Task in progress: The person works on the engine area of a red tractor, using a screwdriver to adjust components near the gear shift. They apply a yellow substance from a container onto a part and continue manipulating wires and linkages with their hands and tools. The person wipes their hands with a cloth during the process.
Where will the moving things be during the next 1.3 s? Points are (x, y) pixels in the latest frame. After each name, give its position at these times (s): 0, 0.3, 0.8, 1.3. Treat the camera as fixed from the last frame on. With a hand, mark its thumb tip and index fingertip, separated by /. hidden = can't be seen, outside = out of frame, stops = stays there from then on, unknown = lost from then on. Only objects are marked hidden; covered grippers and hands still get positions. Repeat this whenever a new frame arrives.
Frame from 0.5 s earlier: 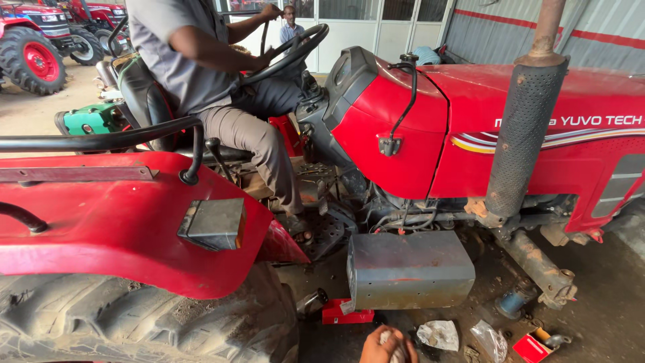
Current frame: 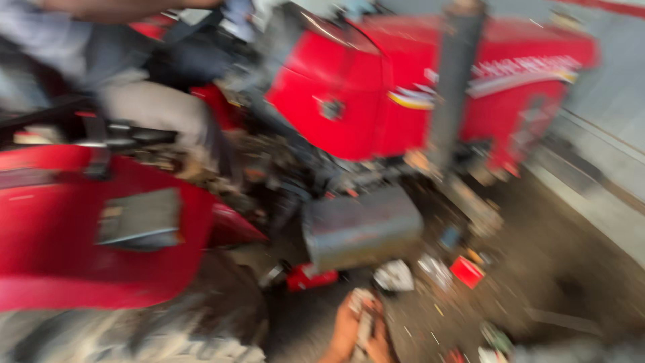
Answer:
dirty beige cloth: (363, 319) (353, 303) (406, 301) (385, 309)
left hand: (367, 301)/(368, 297) (353, 288)/(360, 286) (400, 313)/(401, 303) (379, 264)/(392, 259)
right hand: (350, 323)/(359, 286) (368, 316)/(378, 286) (411, 296)/(412, 280) (392, 308)/(392, 290)

